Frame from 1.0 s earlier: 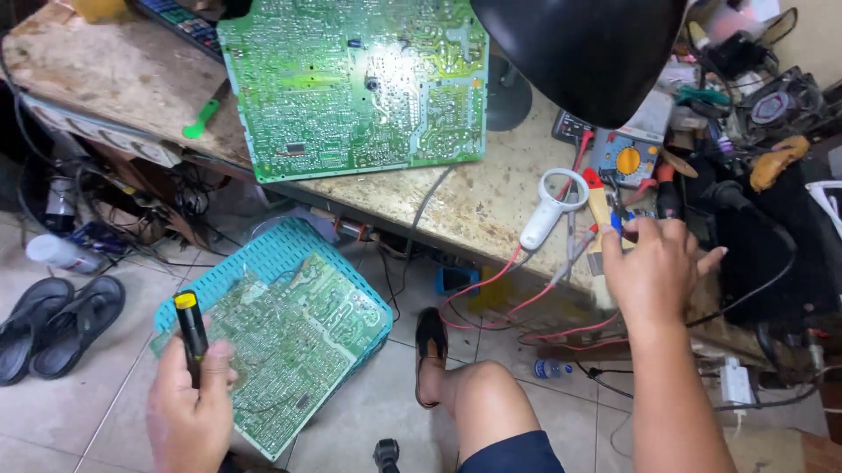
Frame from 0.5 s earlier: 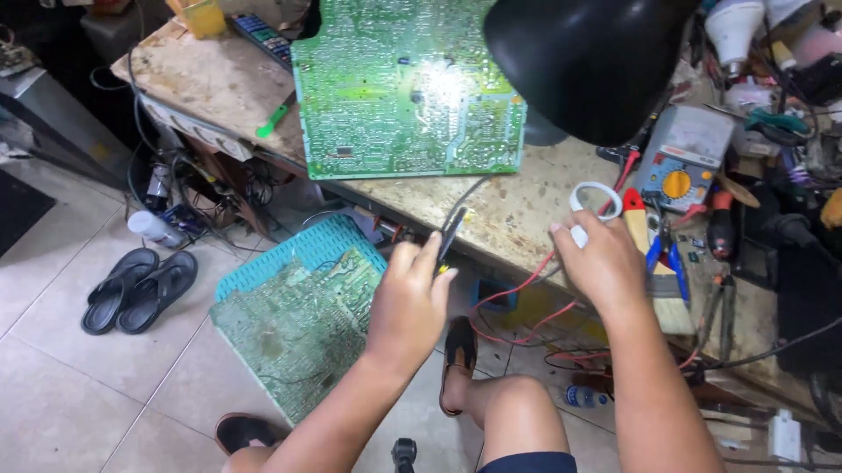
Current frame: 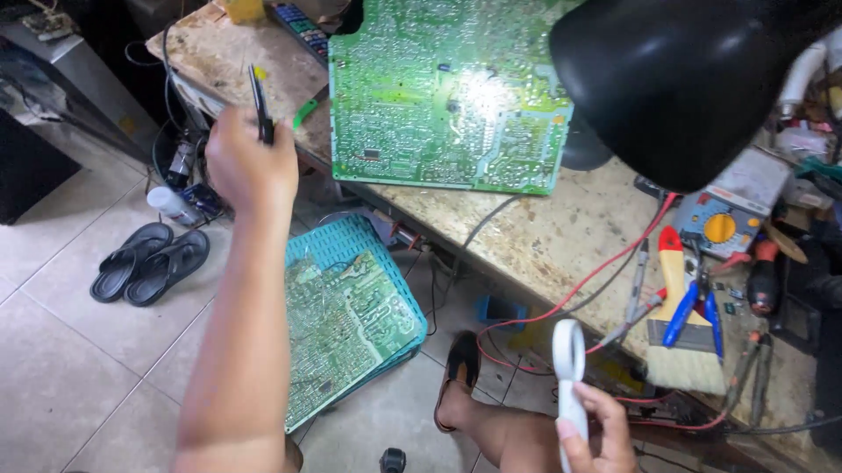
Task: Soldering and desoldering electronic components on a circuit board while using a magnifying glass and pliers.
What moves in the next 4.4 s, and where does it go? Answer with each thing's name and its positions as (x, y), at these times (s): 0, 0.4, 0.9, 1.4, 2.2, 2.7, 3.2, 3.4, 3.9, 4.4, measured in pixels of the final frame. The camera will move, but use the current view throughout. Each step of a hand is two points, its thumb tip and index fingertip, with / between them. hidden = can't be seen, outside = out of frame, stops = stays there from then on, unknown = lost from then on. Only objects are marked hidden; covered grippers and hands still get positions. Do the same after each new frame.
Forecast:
white magnifying glass: (570, 384) (391, 340) (362, 299) (341, 339) (343, 326) (352, 327) (347, 324) (345, 321) (347, 322) (349, 328)
broken green circuit board: (335, 328) (335, 328) (335, 328) (310, 322) stops
left hand: (290, 115)/(261, 110) (238, 139)/(218, 139) (334, 315)/(325, 304) (334, 340)/(318, 331) (336, 318)/(325, 319) (348, 327)/(330, 316) (343, 320)/(329, 315) (341, 315)/(326, 313) (346, 320)/(329, 312) (351, 324)/(330, 316)
right hand: (561, 415)/(573, 381) (391, 372)/(400, 332) (353, 334)/(372, 303) (381, 284)/(391, 266) (361, 295)/(384, 251) (358, 292)/(378, 259) (359, 293)/(379, 265) stops

